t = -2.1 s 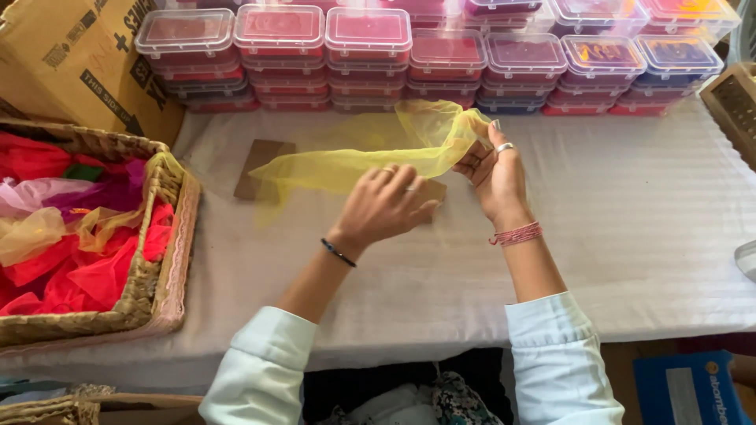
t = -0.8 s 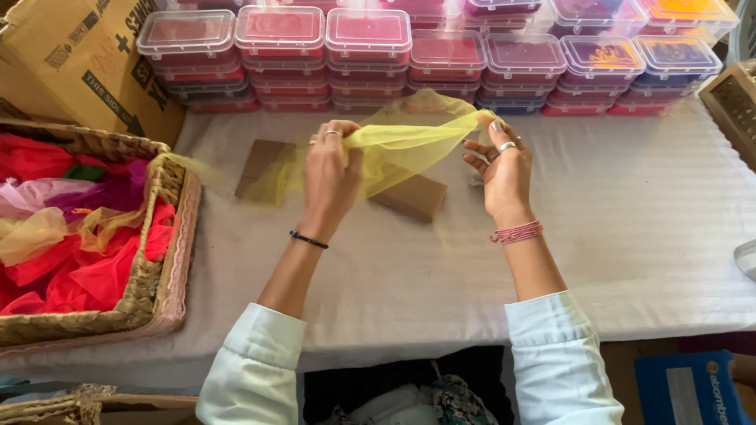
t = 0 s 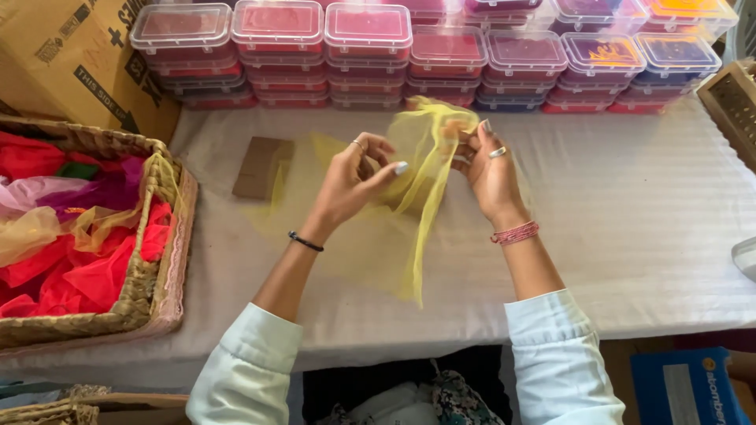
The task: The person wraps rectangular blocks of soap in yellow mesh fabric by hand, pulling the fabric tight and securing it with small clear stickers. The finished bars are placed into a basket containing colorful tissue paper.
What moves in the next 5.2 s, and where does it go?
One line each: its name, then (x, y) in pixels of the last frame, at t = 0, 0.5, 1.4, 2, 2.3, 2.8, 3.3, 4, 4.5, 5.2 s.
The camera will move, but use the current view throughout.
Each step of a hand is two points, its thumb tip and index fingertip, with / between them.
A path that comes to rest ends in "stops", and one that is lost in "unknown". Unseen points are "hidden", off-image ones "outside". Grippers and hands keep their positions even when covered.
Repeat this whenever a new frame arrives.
yellow mesh fabric: (396, 195) (363, 191) (370, 195) (362, 197) (372, 201) (390, 219) (389, 213) (397, 204) (389, 199) (399, 171)
brown rectangular soap bar: (404, 191) (404, 191) (506, 100) (418, 174) (436, 143) (453, 129) (462, 118) (418, 208) (418, 215) (418, 215)
left hand: (402, 167)/(395, 157) (360, 136)/(361, 135) (443, 219)/(440, 191) (455, 252)/(456, 224) (475, 279)/(487, 264) (393, 174)/(384, 176) (411, 170)/(387, 155) (400, 135)/(399, 117) (337, 160)/(309, 146) (310, 80)/(307, 70)
right hand: (486, 124)/(454, 125) (425, 170)/(422, 157) (534, 121)/(490, 95) (436, 190)/(421, 166) (446, 156)/(444, 138) (459, 140)/(458, 130) (467, 134)/(466, 113) (444, 226)/(413, 188) (437, 181)/(434, 143) (478, 186)/(470, 172)

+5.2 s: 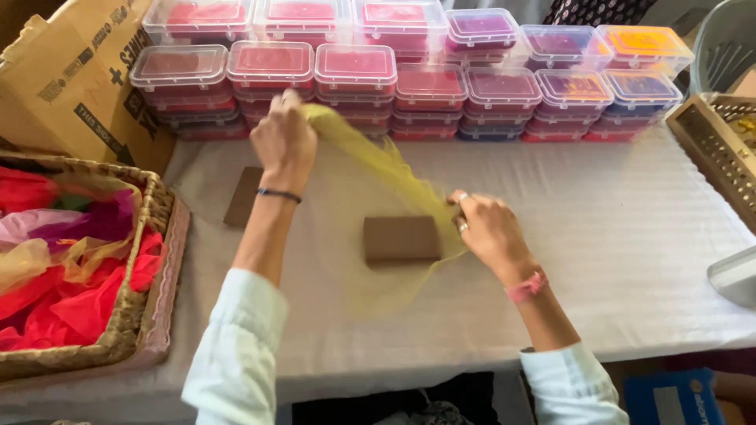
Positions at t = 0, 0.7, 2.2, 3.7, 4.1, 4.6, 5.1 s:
yellow mesh fabric: (384, 201) (390, 215) (407, 195) (412, 181) (416, 185) (422, 182) (425, 181)
brown rectangular soap bar: (402, 240) (397, 233) (394, 229) (421, 216) (423, 214) stops
left hand: (298, 115)/(295, 106) (400, 255)/(389, 214) (350, 204)/(328, 208) (401, 260)/(402, 246) (389, 232)/(382, 233) (378, 228)/(383, 214) (397, 206)/(394, 196)
right hand: (460, 215)/(453, 201) (427, 201)/(429, 174) (394, 241)/(389, 204) (430, 243)/(422, 192) (462, 228)/(447, 208) (466, 181)/(467, 184) (442, 214)/(446, 203)

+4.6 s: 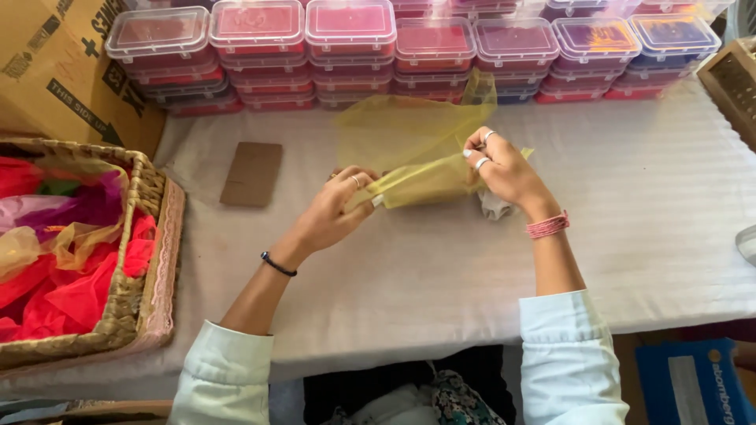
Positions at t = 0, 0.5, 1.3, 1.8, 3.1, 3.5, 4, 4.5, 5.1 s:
yellow mesh fabric: (419, 153) (424, 153) (418, 166) (414, 167) (411, 169) (407, 174) (401, 171) (404, 171) (411, 168)
brown rectangular soap bar: (423, 184) (426, 192) (407, 205) stops
left hand: (373, 205)/(378, 190) (394, 181)/(391, 170) (366, 177)/(349, 187) (370, 179)/(349, 189) (366, 178)/(359, 182) (342, 162)/(330, 163) (334, 151)/(317, 142) (413, 233)/(413, 183) (414, 235)/(414, 182)
right hand: (468, 152)/(469, 155) (442, 187)/(447, 176) (430, 189)/(439, 187) (427, 186)/(435, 187) (434, 180)/(439, 176) (435, 188)/(438, 177) (440, 187)/(432, 182) (447, 176)/(454, 175) (499, 137)/(505, 135)

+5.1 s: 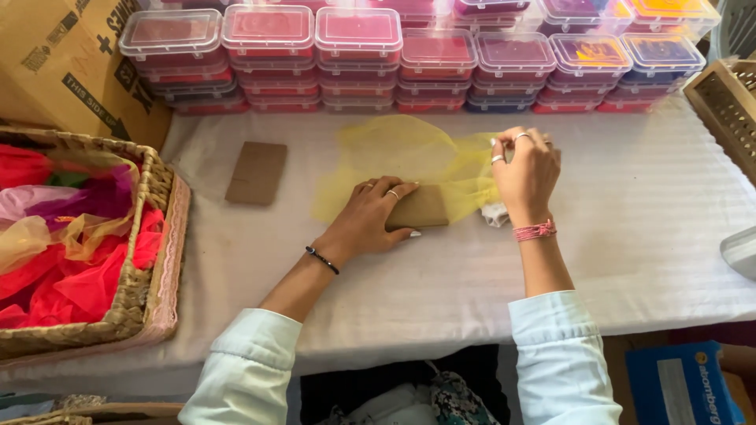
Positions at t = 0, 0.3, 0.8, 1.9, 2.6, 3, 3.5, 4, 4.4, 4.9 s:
yellow mesh fabric: (411, 171) (407, 173) (403, 175) (427, 174) (430, 179) (430, 181) (423, 180) (427, 186) (406, 174) (408, 172)
left hand: (413, 237)/(414, 184) (412, 239)/(414, 187) (410, 249)/(422, 197) (413, 246)/(422, 196) (410, 244)/(421, 194) (411, 245)/(420, 193) (408, 244)/(413, 176) (386, 170)/(377, 137) (316, 131)/(309, 128) (390, 244)/(394, 188)
right hand: (496, 143)/(502, 141) (452, 149)/(466, 128) (420, 113)/(415, 96) (481, 143)/(496, 132) (496, 203)/(498, 183) (514, 177)/(518, 177) (426, 230)/(423, 195) (419, 242)/(414, 199) (417, 243)/(409, 194) (427, 246)/(415, 189)

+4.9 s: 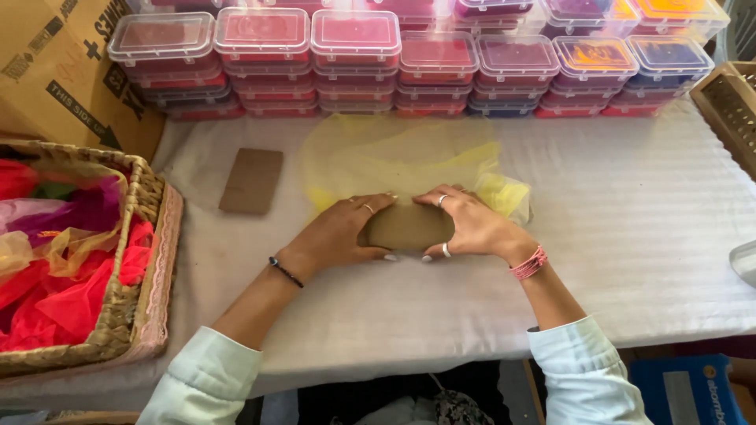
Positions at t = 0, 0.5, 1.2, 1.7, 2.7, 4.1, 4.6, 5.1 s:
yellow mesh fabric: (406, 183) (404, 189) (397, 188) (393, 190) (404, 201) (409, 226) (406, 232) (401, 232)
left hand: (388, 258)/(392, 199) (302, 224)/(302, 216) (409, 258)/(406, 198) (410, 266)/(408, 207) (406, 267)/(400, 206) (379, 243)/(375, 226) (378, 256)/(361, 244) (372, 245)/(374, 236)
right hand: (426, 259)/(414, 200) (425, 262)/(417, 207) (423, 182)/(428, 141) (414, 137)/(420, 128) (427, 208)/(444, 206) (428, 258)/(422, 225) (443, 256)/(432, 243) (436, 254)/(424, 227)

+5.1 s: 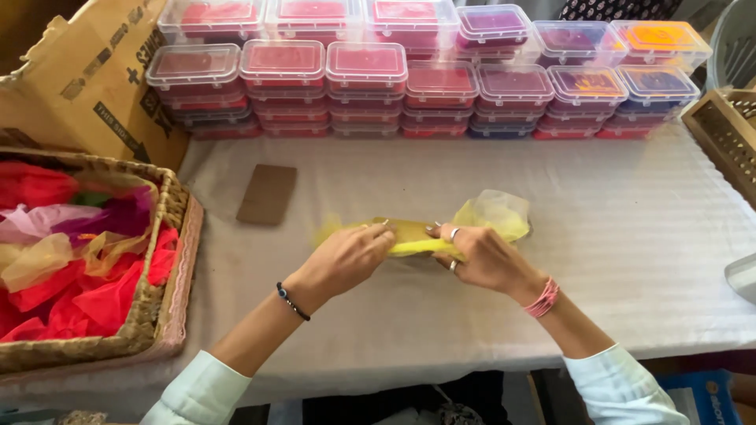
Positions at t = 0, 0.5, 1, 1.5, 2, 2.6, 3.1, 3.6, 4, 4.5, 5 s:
yellow mesh fabric: (411, 238) (412, 221) (408, 226) (412, 226) (410, 222) (409, 223) (402, 219) (409, 222) (408, 223) (413, 231) (411, 224)
brown rectangular soap bar: (409, 238) (409, 233) (408, 234) (410, 233) (406, 220) (406, 221) (406, 217) (409, 216) (406, 220) (413, 233) (411, 232)
left hand: (383, 250)/(386, 242) (390, 212)/(376, 201) (380, 215)/(387, 208) (394, 251)/(393, 221) (393, 242)/(383, 227) (388, 238)/(381, 218) (310, 222)/(308, 191) (377, 229)/(382, 219) (396, 245)/(391, 210) (396, 239)/(395, 221) (393, 214)/(396, 201)
right hand: (444, 259)/(433, 233) (443, 215)/(437, 203) (431, 230)/(429, 212) (429, 252)/(429, 218) (438, 241)/(448, 234) (416, 249)/(419, 212) (428, 248)/(408, 223) (436, 249)/(408, 222) (426, 247)/(422, 229) (434, 235)/(429, 220) (434, 208)/(434, 200)

